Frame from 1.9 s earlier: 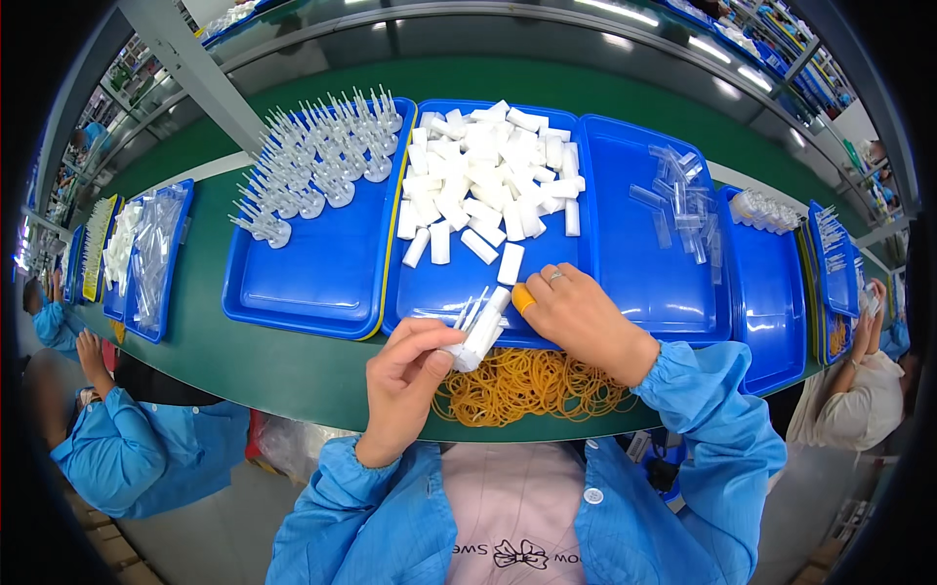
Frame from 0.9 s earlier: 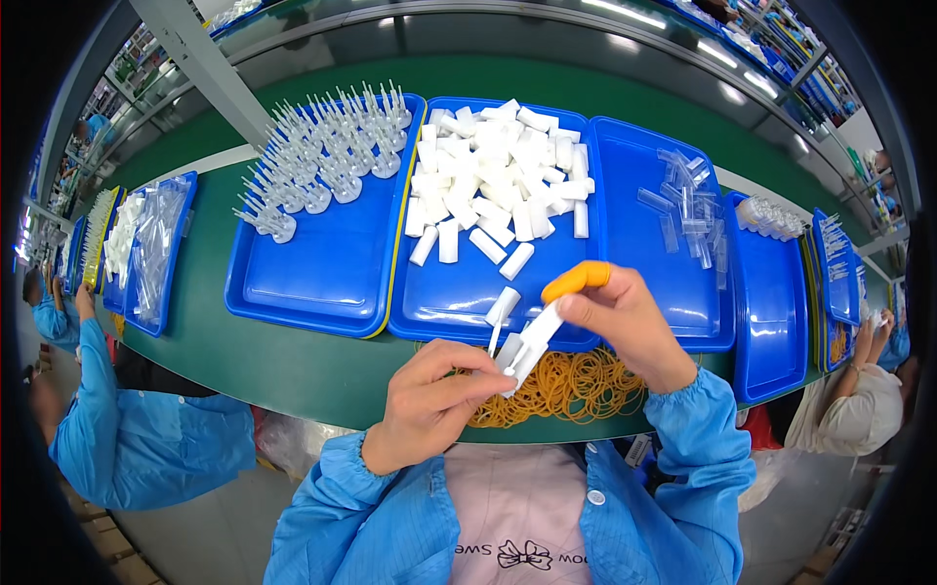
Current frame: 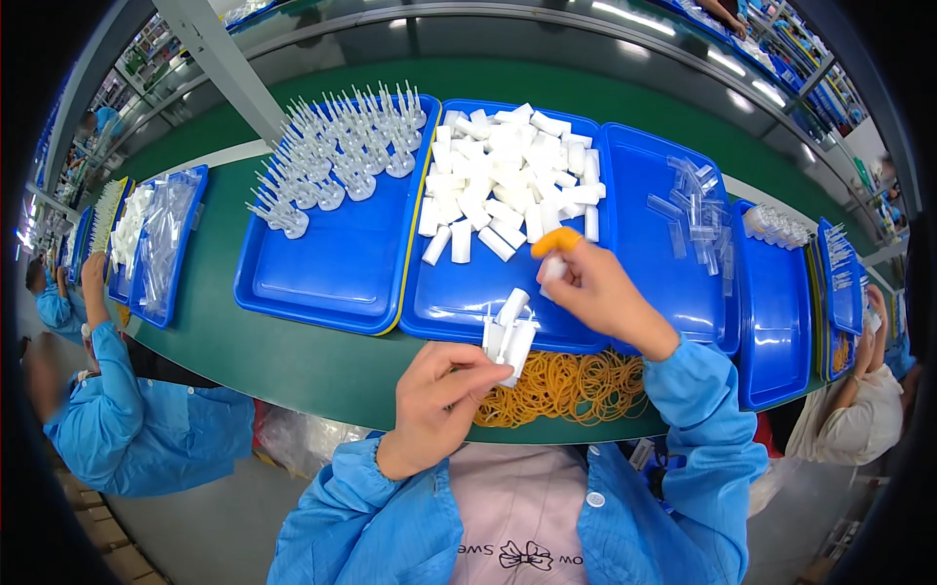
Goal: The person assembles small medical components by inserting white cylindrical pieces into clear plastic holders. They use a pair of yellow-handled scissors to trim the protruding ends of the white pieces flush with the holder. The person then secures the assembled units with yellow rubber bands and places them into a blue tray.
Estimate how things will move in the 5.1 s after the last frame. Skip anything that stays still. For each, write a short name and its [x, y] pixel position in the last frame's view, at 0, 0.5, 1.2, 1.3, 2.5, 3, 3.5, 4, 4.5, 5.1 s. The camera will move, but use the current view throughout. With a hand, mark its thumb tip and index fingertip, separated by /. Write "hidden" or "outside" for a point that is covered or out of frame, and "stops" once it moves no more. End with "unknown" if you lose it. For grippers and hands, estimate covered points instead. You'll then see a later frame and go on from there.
clear plastic pronged holder: [505, 351] [527, 362] [526, 360] [523, 363] [518, 357] [520, 369] [535, 390] [517, 378] [509, 369] [549, 386]
white cylindrical piece: [552, 273] [559, 300] [549, 328] hidden hidden hidden hidden hidden hidden hidden
white cylindrical piece: [512, 306] [512, 306] [512, 306] [512, 306] [541, 280] [553, 324] hidden hidden hidden hidden
left hand: [489, 382]/[501, 366] [496, 397]/[529, 380] [494, 395]/[528, 377] [500, 389]/[521, 369] [491, 395]/[516, 380] [494, 408]/[518, 401] [503, 418]/[515, 401] [513, 410]/[498, 331] [506, 397]/[485, 332] [532, 418]/[529, 376]
right hand: [549, 285]/[543, 264] [562, 274]/[549, 287] [547, 302]/[536, 315] [531, 331]/[522, 334] [555, 260]/[535, 246] [566, 299]/[548, 291] [545, 383]/[534, 369] [693, 216]/[712, 177] [663, 288]/[664, 256] [625, 356]/[639, 304]

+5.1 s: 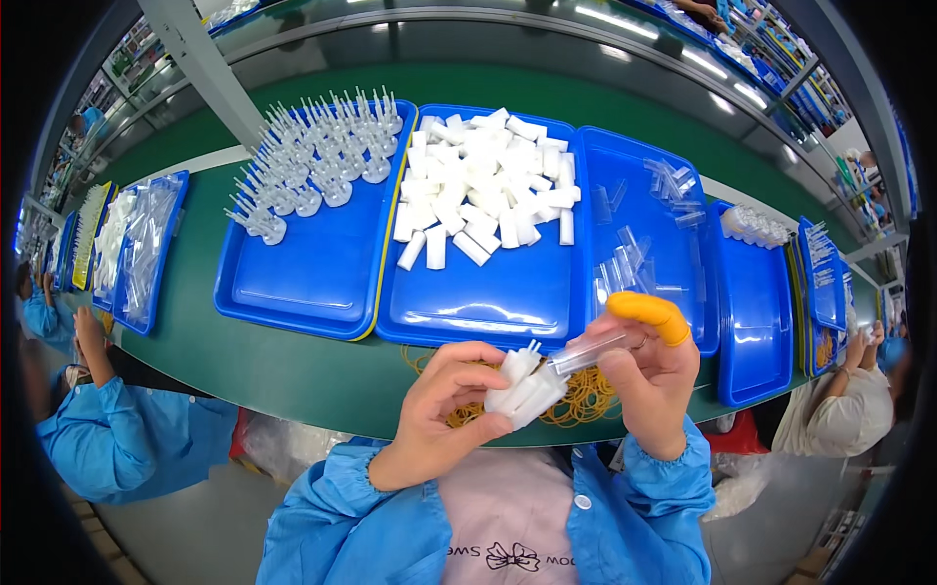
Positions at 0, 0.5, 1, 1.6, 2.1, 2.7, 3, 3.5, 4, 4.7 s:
clear plastic pronged holder: [524, 389] [524, 388] [531, 387] [526, 389] [521, 369] [519, 396] [492, 352] [480, 346] [484, 341] [551, 378]
clear plastic divider: [589, 352] [583, 354] [579, 350] [569, 367] [574, 350] [556, 380] hidden hidden hidden hidden
left hand: [509, 421]/[504, 379] [504, 416]/[509, 378] [506, 411]/[517, 380] [506, 396]/[519, 376] [494, 396]/[493, 347] [501, 428]/[489, 383] [475, 388]/[456, 340] [463, 384]/[445, 337] [465, 379]/[447, 330] [531, 415]/[536, 353]
right hand: [599, 358]/[611, 307] [597, 354]/[610, 312] [583, 358]/[594, 315] [564, 376]/[580, 337] [582, 350]/[592, 324] [550, 407]/[567, 386] [717, 563]/[697, 554] unknown

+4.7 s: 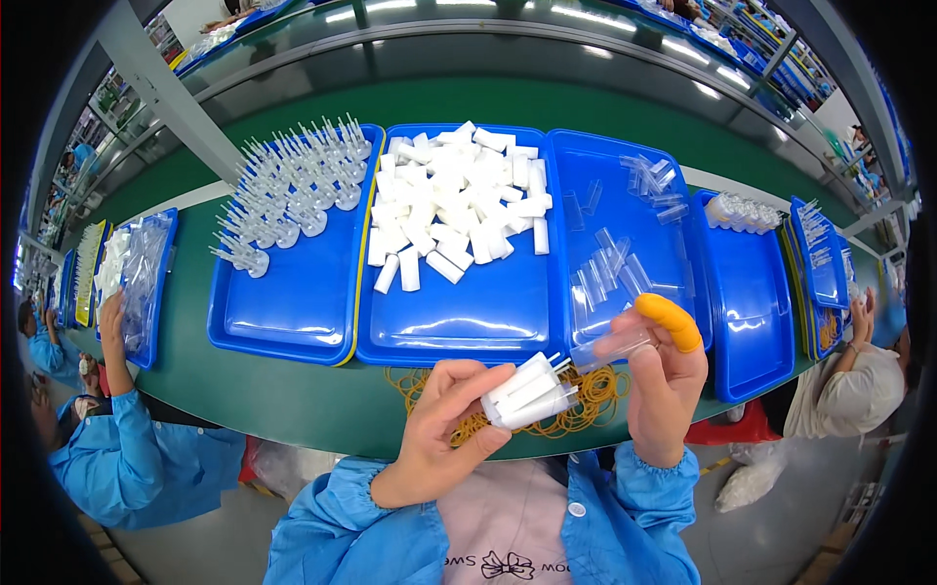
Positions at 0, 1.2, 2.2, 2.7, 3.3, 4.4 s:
clear plastic pronged holder: [524, 393] [548, 477] [534, 414] [519, 371] [535, 390] [537, 383]
clear plastic divider: [609, 350] [600, 462] [608, 408] [580, 367] [561, 392] hidden
left hand: [506, 430]/[507, 369] [504, 483]/[554, 446] [504, 449]/[507, 375] [500, 408]/[490, 358] [511, 421]/[502, 378] [512, 421]/[500, 382]
right hand: [633, 354]/[640, 302] [619, 479]/[606, 493] [622, 423]/[629, 392] [601, 371]/[601, 343] [567, 402]/[576, 384] [639, 348]/[649, 298]

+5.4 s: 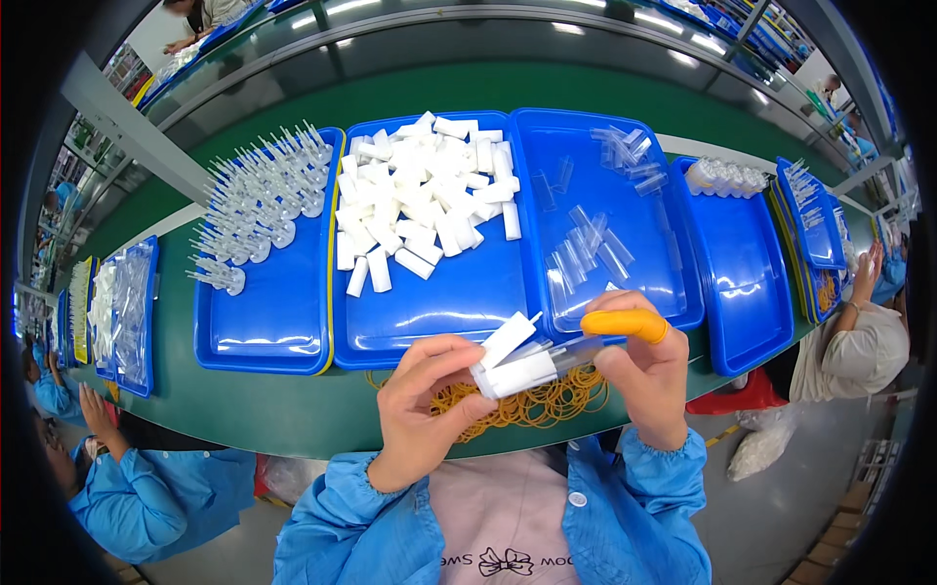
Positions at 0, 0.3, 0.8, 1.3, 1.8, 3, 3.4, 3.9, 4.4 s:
clear plastic pronged holder: [512, 361] [505, 370] [510, 382] [494, 364] [494, 365] [520, 388] [529, 391] [545, 400] [542, 432]
clear plastic divider: [583, 351] [569, 365] hidden hidden hidden hidden hidden hidden hidden
clear plastic divider: hidden hidden hidden hidden [577, 301] [580, 350] [574, 356] [591, 354] [557, 410]
left hand: [490, 403]/[481, 351] [482, 404]/[474, 350] [487, 419]/[474, 347] [477, 401]/[460, 334] [477, 403]/[462, 339] [501, 434]/[500, 373] [508, 439]/[516, 381] [511, 444]/[509, 396] [511, 463]/[511, 445]
right hand: [590, 362]/[590, 322] [573, 371]/[585, 343] [568, 352]/[567, 336] [552, 313]/[577, 263] [586, 307]/[584, 282] [586, 341]/[595, 312] [580, 347]/[591, 314] [597, 353]/[598, 318] [554, 451]/[571, 407]

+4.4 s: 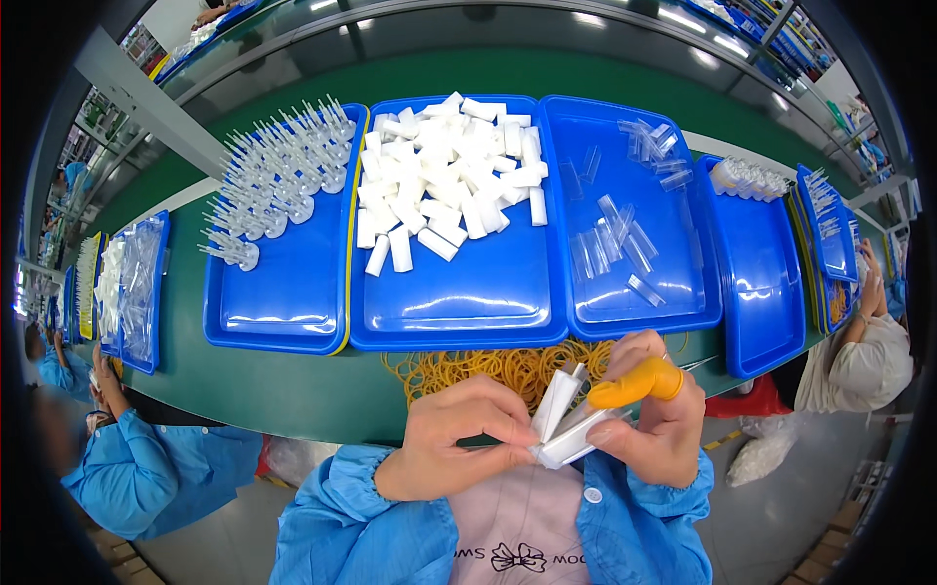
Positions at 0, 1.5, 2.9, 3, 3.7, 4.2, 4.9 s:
clear plastic pronged holder: [565, 424] [511, 349] [532, 364] [534, 365] [532, 373] [541, 407] [527, 392]
clear plastic divider: hidden [593, 266] [592, 348] [592, 348] [587, 355] [561, 379] hidden
left hand: [530, 454]/[533, 436] [499, 391]/[483, 330] [516, 409]/[508, 354] [519, 406]/[516, 352] [517, 408]/[535, 378] [538, 408]/[559, 354] [500, 388]/[551, 362]
right hand: [577, 443]/[597, 399] [589, 278]/[592, 246] [599, 342]/[601, 322] [596, 343]/[601, 323] [594, 353]/[598, 330] [575, 397]/[567, 359] [517, 432]/[518, 354]

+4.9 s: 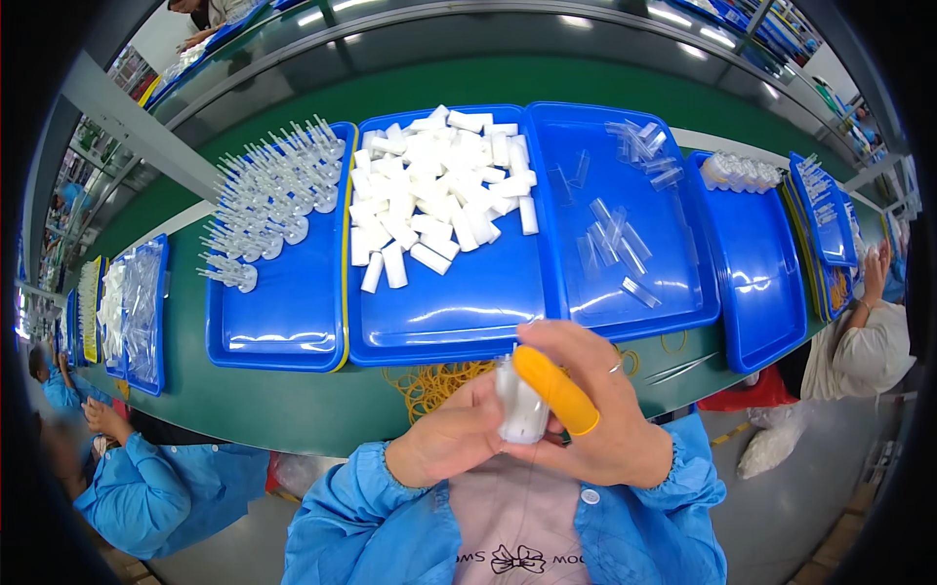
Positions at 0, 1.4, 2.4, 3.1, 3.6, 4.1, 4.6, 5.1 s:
clear plastic pronged holder: [523, 401] [514, 447] [445, 422] [481, 415] [454, 411] [472, 402] [496, 403] [509, 412]
yellow rubber band: hidden hidden [520, 432] [469, 436] [458, 406] [472, 412] [486, 412] [499, 417]
metal tweezers: hidden hidden [676, 382] [676, 382] [679, 378] [709, 369] [716, 365] [613, 351]
left hand: [495, 398]/[547, 369] [548, 490]/[546, 366] [443, 447]/[479, 387] [514, 452]/[508, 386] [422, 388]/[498, 376] [465, 420]/[504, 356] [508, 431]/[518, 363] [528, 438]/[532, 370]
right hand: [515, 440]/[510, 365] [607, 418]/[613, 410] [623, 497]/[604, 486] [564, 431]/[583, 392] [685, 385]/[693, 369] [719, 365]/[723, 354] [698, 360]/[688, 356] [584, 369]/[566, 366]

